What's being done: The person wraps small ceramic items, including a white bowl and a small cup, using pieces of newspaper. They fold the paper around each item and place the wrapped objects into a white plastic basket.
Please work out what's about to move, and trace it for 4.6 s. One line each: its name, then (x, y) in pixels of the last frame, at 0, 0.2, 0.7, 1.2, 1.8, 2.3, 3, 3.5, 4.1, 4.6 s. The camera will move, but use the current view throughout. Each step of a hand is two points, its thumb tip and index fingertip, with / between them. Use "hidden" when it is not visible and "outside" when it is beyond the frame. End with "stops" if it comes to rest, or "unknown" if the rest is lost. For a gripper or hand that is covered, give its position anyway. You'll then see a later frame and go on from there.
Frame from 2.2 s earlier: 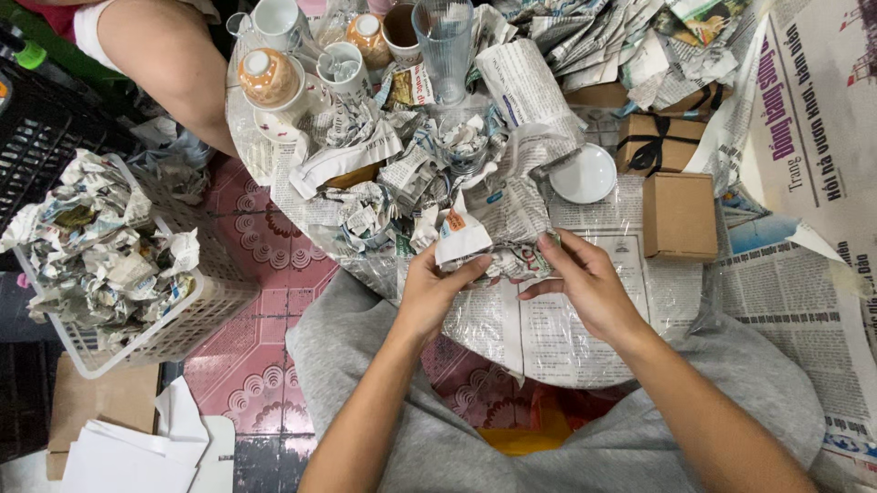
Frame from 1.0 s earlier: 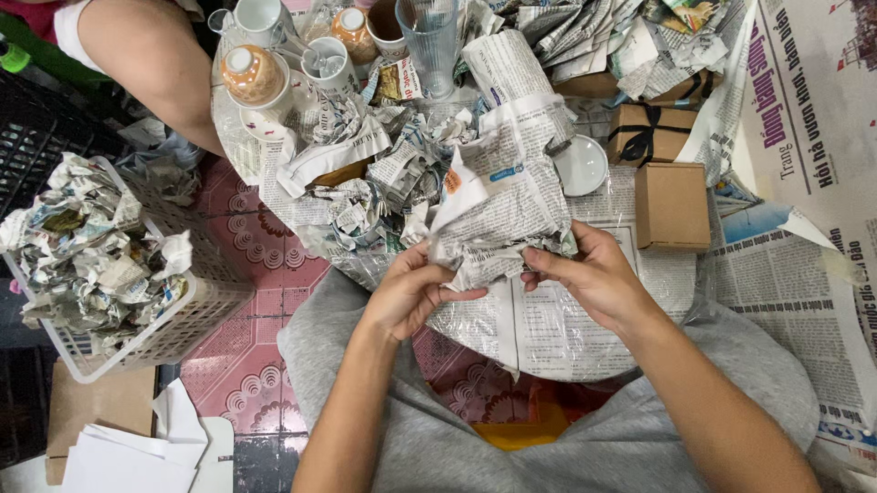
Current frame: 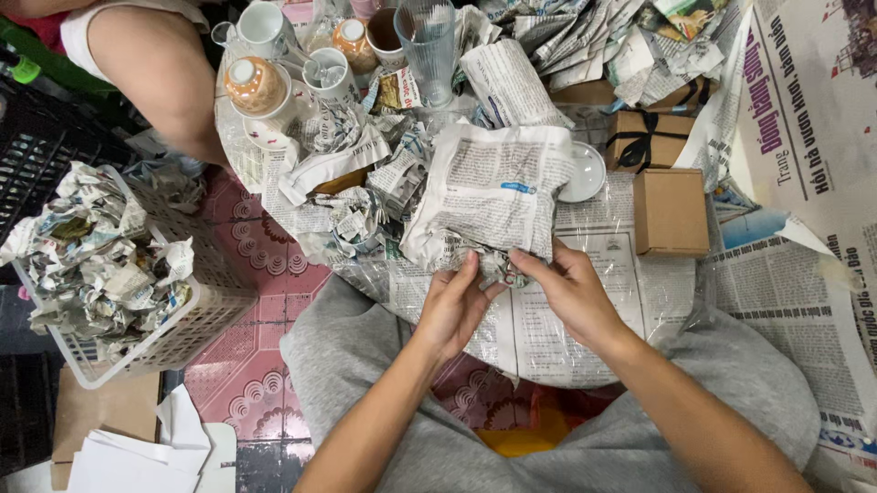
crumpled newspaper sheet with colored print: (491, 200) (493, 198) (491, 205) (489, 205) (485, 215) (506, 230) (500, 233) (491, 235) (502, 282) (489, 283)
small clear glass: hidden hidden hidden hidden (499, 270) (466, 265) (464, 269) (468, 269) (531, 283) (535, 278)
left hand: (469, 252)/(495, 249) (465, 252)/(486, 248) (459, 248)/(482, 247) (466, 256)/(483, 268) (467, 263)/(490, 260) (452, 269)/(466, 257) (455, 255)/(468, 242) (457, 263)/(462, 246) (510, 316)/(519, 286) (479, 281)/(487, 265)
right hand: (518, 256)/(506, 242) (517, 267)/(511, 244) (526, 273)/(591, 195) (506, 277)/(511, 260) (525, 264)/(526, 249) (482, 318)/(493, 293) (484, 339)/(476, 333) (503, 324)/(494, 322) (511, 292)/(513, 261) (518, 288)/(518, 251)

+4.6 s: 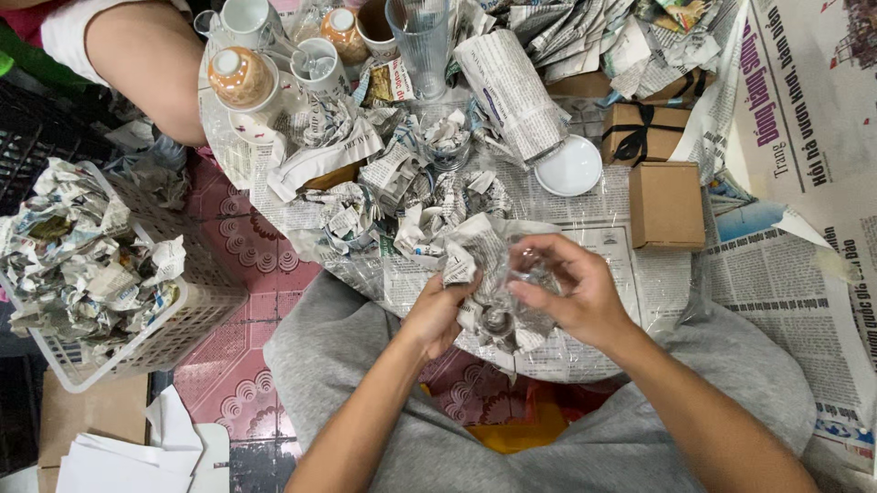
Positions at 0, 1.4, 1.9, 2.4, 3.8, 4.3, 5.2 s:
crumpled newspaper sheet with colored print: (486, 281) (474, 276) (471, 279) (470, 265) (516, 301) (513, 296) (490, 233)
small clear glass: (534, 278) (448, 92) (430, 95) stops
left hand: (476, 279)/(484, 263) (459, 280)/(464, 261) (459, 280)/(466, 264) (450, 261)/(452, 243) (466, 282)/(483, 246) (434, 252)/(458, 220) (445, 236)/(446, 228)
right hand: (517, 288)/(516, 250) (446, 108)/(453, 71) (424, 109)/(444, 78) (477, 183)/(486, 152) (555, 291)/(550, 283) (589, 279)/(557, 291) (543, 256)/(558, 220)

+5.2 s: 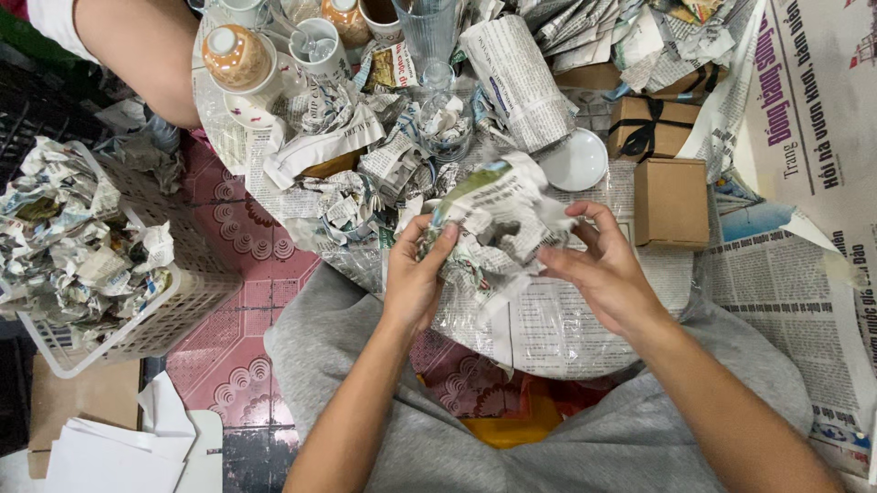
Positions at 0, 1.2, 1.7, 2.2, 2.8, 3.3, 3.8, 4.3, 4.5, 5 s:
crumpled newspaper sheet with colored print: (496, 226) (492, 202) (487, 213) (505, 219) (506, 240) (510, 285) (507, 272) (520, 252) (514, 242) (509, 228)
left hand: (449, 228)/(450, 220) (436, 227)/(435, 214) (435, 223)/(436, 212) (441, 272)/(442, 201) (464, 275)/(469, 242) (454, 269)/(480, 250) (469, 294)/(481, 239) (493, 275)/(499, 248) (483, 261)/(487, 245) (472, 255)/(480, 242)
right hand: (550, 250)/(566, 213) (535, 256)/(528, 224) (510, 274)/(502, 255) (540, 254)/(553, 199) (545, 263)/(536, 242) (548, 277)/(537, 267) (571, 271)/(529, 272) (496, 293)/(517, 220) (501, 292)/(522, 199) (480, 301)/(511, 221)

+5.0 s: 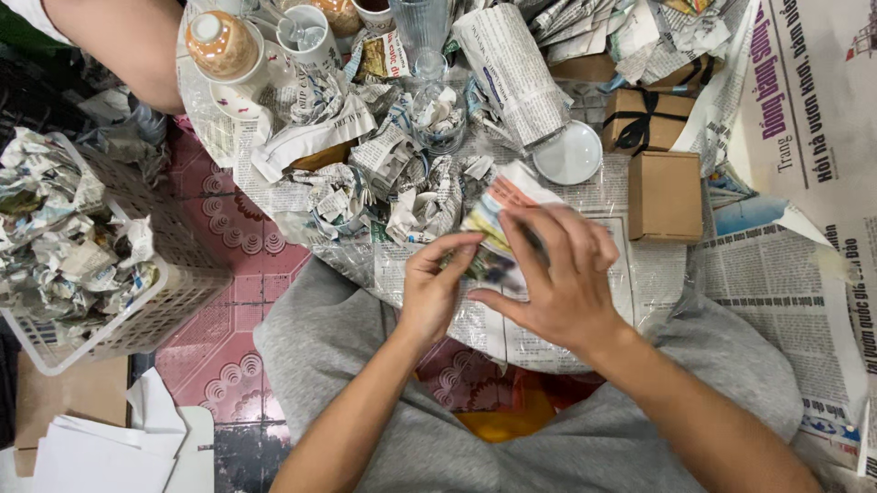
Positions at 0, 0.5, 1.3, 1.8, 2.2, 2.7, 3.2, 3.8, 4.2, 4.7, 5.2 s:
crumpled newspaper sheet with colored print: (507, 226) (520, 266) (514, 288) (508, 278) (513, 279) (522, 257) (476, 93) (442, 60) (436, 73) stops
newspaper-wrapped cup with blue print: (474, 178) (474, 178) (474, 178) (474, 178) (474, 178) (474, 178) (474, 178) (474, 178) (474, 178) (474, 178) (505, 208)
left hand: (470, 252)/(478, 239) (494, 280)/(476, 219) (491, 287)/(499, 264) (465, 273)/(487, 265) (487, 279)/(492, 256) (493, 255)/(501, 241) (428, 113)/(433, 97) (421, 101)/(413, 43) (420, 101)/(410, 39) (443, 146)/(442, 99) (464, 253)/(472, 205)
right hand: (477, 299)/(509, 218) (504, 294)/(503, 262) (532, 285)/(508, 262) (519, 310)/(493, 281) (512, 300)/(500, 254) (517, 262)/(510, 241) (466, 98)/(461, 85) (448, 72)/(436, 37) (448, 63)/(438, 52) (480, 172)/(474, 157) (528, 248)/(513, 228)

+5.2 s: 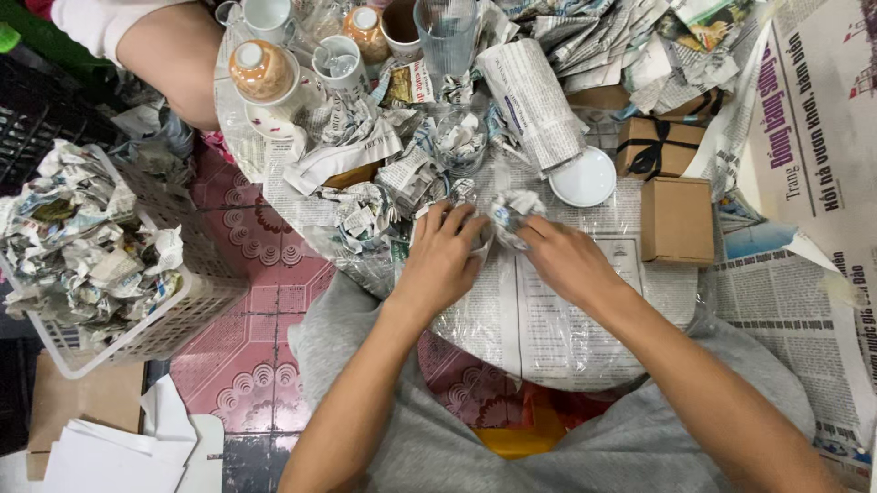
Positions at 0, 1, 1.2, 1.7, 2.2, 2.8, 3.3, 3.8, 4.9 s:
newspaper-wrapped cup with blue print: (515, 216) (513, 270) (519, 272) (516, 273) (516, 273) (515, 267) (516, 262) (519, 258) (525, 262)
left hand: (477, 259)/(485, 213) (474, 227)/(525, 230) (463, 219)/(525, 229) (491, 241)/(517, 229) (515, 248)/(530, 238) (486, 223)/(512, 223) (489, 227)/(514, 224) (480, 225)/(514, 214) (507, 240)/(526, 237)
right hand: (537, 255)/(523, 236) (548, 303)/(551, 276) (520, 319)/(537, 282) (513, 320)/(522, 296) (533, 289)/(547, 287) (571, 278)/(565, 272) (519, 312)/(540, 267) (585, 256)/(610, 221) (532, 308)/(528, 287)

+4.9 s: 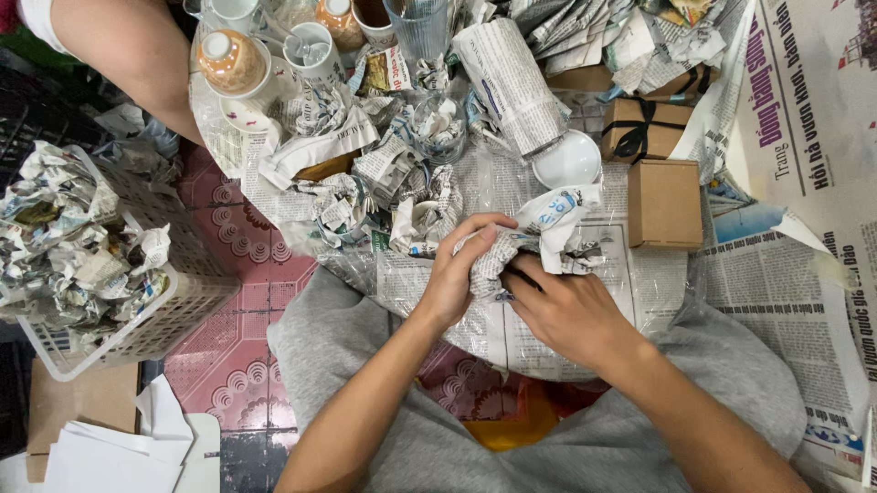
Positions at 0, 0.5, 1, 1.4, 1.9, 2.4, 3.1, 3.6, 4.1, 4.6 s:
newspaper-wrapped cup with blue print: (510, 255) (512, 255) (506, 259) (497, 255) (488, 244) (489, 247) (496, 245) stops
left hand: (489, 233)/(510, 229) (495, 235)/(510, 228) (498, 242)/(518, 224) (486, 227)/(505, 226) (478, 237)/(478, 203) (482, 237)/(485, 208) (479, 252)/(491, 209) (500, 252)/(501, 215) (474, 241)/(490, 207) (501, 255)/(502, 214)
right hand: (518, 302)/(514, 280) (509, 307)/(517, 290) (525, 303)/(517, 291) (525, 299)/(501, 283) (525, 282)/(523, 273) (522, 276)/(525, 258) (548, 272)/(610, 173) (527, 277)/(514, 249) (562, 268)/(581, 247) (516, 298)/(522, 257)

